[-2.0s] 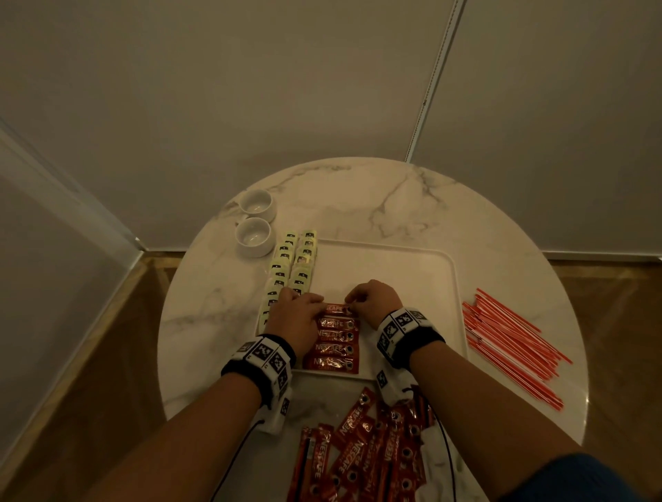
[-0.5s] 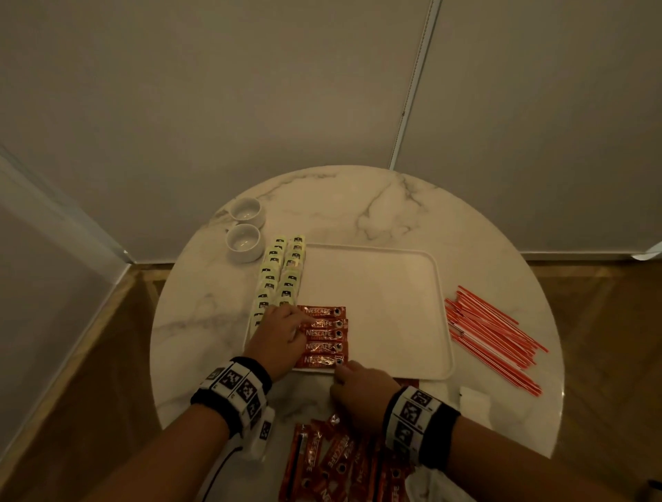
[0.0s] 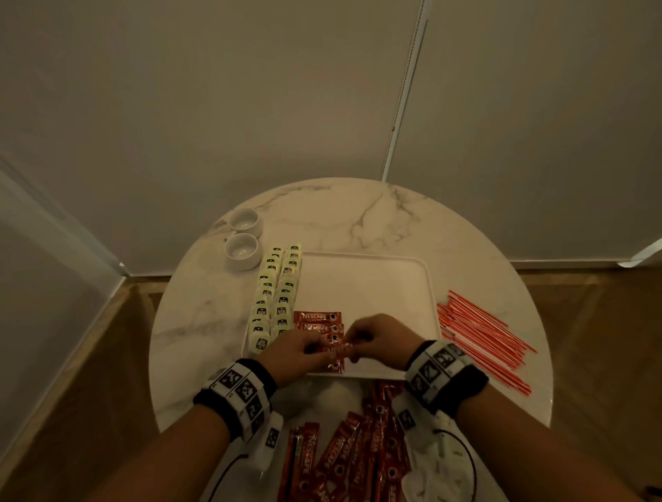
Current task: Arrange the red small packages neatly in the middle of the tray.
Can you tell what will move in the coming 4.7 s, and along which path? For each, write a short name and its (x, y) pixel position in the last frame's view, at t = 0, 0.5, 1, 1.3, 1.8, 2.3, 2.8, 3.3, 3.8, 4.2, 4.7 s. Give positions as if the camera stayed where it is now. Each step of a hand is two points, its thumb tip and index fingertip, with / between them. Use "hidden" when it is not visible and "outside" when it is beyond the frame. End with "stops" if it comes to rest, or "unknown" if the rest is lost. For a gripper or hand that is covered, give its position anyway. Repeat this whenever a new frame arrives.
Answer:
red Nescafe sachet: (336, 350) (331, 315) (319, 291) (319, 299) (318, 304) stops
red Nescafe sachet: hidden hidden hidden hidden hidden hidden hidden hidden hidden (345, 411) (329, 326)
left hand: (337, 354)/(336, 358) (318, 312)/(325, 316) (282, 285)/(290, 274) (306, 309)/(310, 299) (315, 332)/(317, 312) (315, 335)/(319, 311) (314, 328)/(316, 305) (327, 353)/(333, 353) (356, 427)/(340, 415) (359, 432)/(352, 414) (331, 341)/(335, 327)
right hand: (344, 353)/(346, 352) (355, 316)/(343, 313) (346, 298)/(333, 290) (342, 300)/(332, 296) (334, 300)/(327, 300) (325, 303)/(323, 301) (332, 295)/(328, 290) (379, 420)/(362, 404) (368, 417)/(361, 401) (367, 412)/(357, 395) (345, 315)/(339, 313)

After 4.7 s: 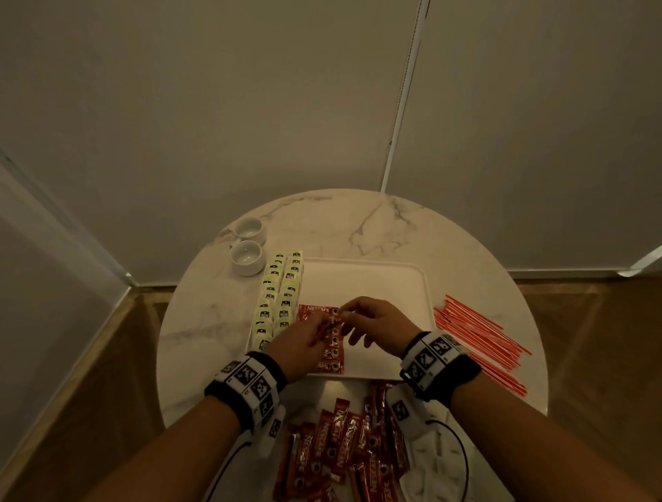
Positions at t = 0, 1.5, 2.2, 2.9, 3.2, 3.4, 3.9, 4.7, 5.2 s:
red Nescafe sachet: (329, 324) (318, 299) (314, 300) (322, 301) stops
red Nescafe sachet: hidden hidden hidden hidden (315, 299) (320, 287) (319, 282) (319, 286) (318, 293)
left hand: (331, 340)/(335, 327) (306, 324)/(318, 307) (309, 344)/(321, 325) (311, 317)/(317, 304) (322, 306)/(316, 299) (315, 289)/(317, 285) (308, 281)/(314, 276) (322, 314)/(321, 296) (322, 330)/(321, 304)
right hand: (344, 315)/(339, 313) (334, 292)/(326, 293) (321, 295)/(316, 296) (319, 275)/(321, 282) (323, 293)/(323, 293) (334, 282)/(329, 279) (330, 276)/(324, 275) (337, 285)/(332, 283) (334, 285)/(329, 284)

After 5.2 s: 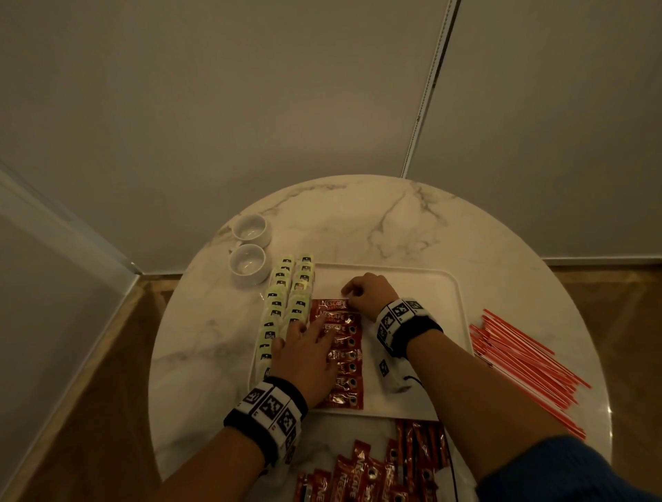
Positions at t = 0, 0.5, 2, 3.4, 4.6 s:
bunch of red sachets: hidden hidden (320, 479) (305, 317) (300, 274)
red Nescafe sachet: hidden hidden hidden (341, 333) (332, 293)
left hand: (337, 358)/(335, 324) (340, 366)/(339, 326) (335, 498)/(323, 496) (344, 326)/(339, 328) (322, 286)/(320, 286)
right hand: (351, 297)/(344, 295) (343, 299)/(340, 298) (361, 488)/(347, 460) (352, 324)/(339, 311) (341, 291)/(329, 288)

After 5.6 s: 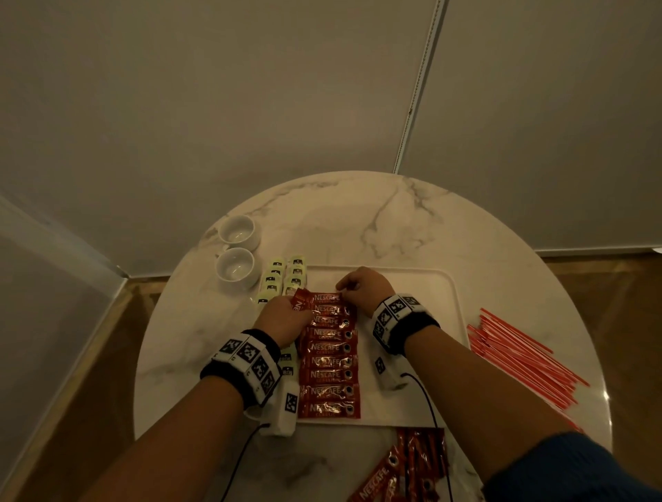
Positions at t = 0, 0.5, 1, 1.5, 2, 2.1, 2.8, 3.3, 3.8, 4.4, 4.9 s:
bunch of red sachets: (301, 300) (301, 297) (289, 301) (307, 310) (312, 320) (310, 319) (298, 293) (303, 302) (309, 304) (309, 303) (317, 363)
red Nescafe sachet: hidden hidden (330, 309) (343, 324) (343, 332) (346, 340) (342, 308) (332, 283) (327, 288) stops
left hand: (312, 311)/(312, 318) (316, 304)/(317, 310) (316, 300)/(319, 298) (333, 320)/(347, 325) (351, 329)/(356, 340) (347, 327)/(346, 341) (327, 301)/(330, 298) (321, 313)/(326, 310) (325, 315)/(335, 304) (327, 314)/(331, 310) (345, 352)/(360, 359)
right hand: (342, 290)/(339, 288) (341, 284)/(339, 277) (337, 328)/(337, 310) (360, 316)/(353, 295) (354, 316)/(351, 312) (362, 315)/(361, 311) (365, 303)/(358, 300) (353, 281)/(347, 278) (347, 282)/(342, 281) (348, 275)/(345, 272) (346, 338)/(341, 330)

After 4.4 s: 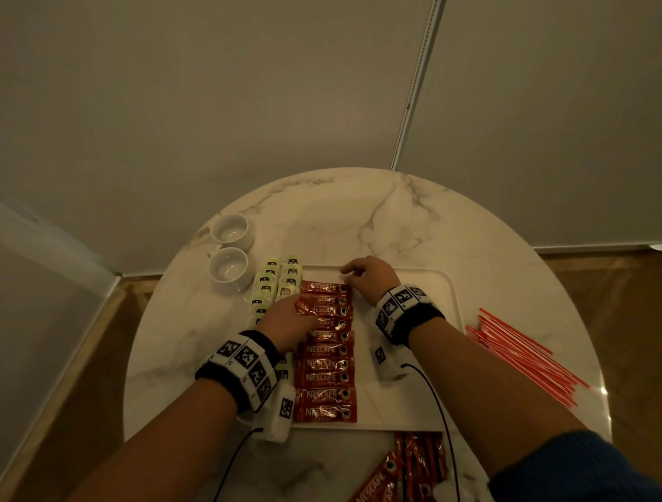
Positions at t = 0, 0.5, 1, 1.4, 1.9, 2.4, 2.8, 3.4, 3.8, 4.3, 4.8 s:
bunch of red sachets: (304, 305) (312, 369) (301, 357) (306, 328) (292, 311) (277, 282) (285, 287) hidden hidden hidden hidden
red Nescafe sachet: hidden (330, 349) (357, 343) (342, 355) (328, 329) (327, 293) (327, 270) (324, 276) (319, 274) (328, 274) (328, 274)
left hand: (323, 316)/(327, 312) (341, 356)/(357, 363) (332, 335)/(338, 344) (339, 315)/(341, 334) (328, 323)/(329, 325) (306, 279)/(310, 296) (302, 289)/(313, 286) (311, 304)/(320, 297) (307, 303)/(309, 301) (313, 303)/(324, 294) (298, 245)/(328, 247)
right hand: (345, 275)/(342, 272) (342, 341)/(337, 333) (372, 317)/(383, 325) (338, 344)/(343, 339) (344, 306)/(351, 276) (348, 283)/(348, 281) (344, 274)/(348, 269) (342, 272)/(340, 271) (336, 269)/(331, 270) (333, 258)/(327, 252) (318, 276)/(327, 272)

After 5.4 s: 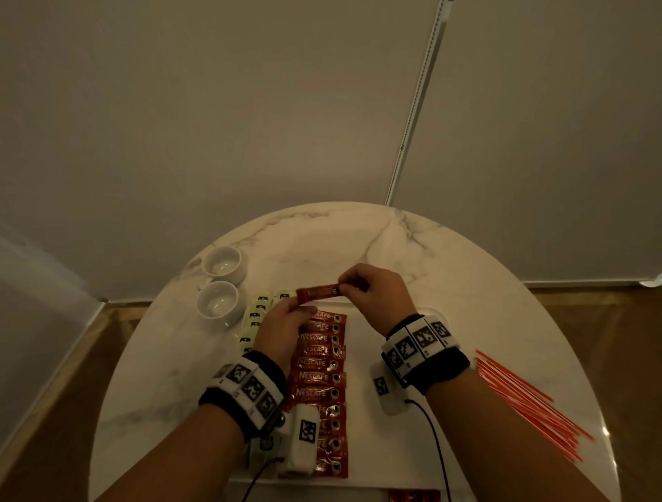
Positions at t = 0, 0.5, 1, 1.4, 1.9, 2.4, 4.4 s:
red Nescafe sachet: (319, 293) (320, 302) (317, 306) stops
left hand: (310, 313)/(317, 301) (307, 345)/(318, 311) (313, 345)/(318, 309) (314, 349)/(319, 313) (317, 361)/(322, 318) (318, 374)/(330, 327) outside
right hand: (342, 284)/(338, 283) (341, 297)/(337, 296) (336, 298)/(332, 294) (325, 301)/(318, 298) (325, 300)/(323, 295) (333, 301)/(329, 296) outside

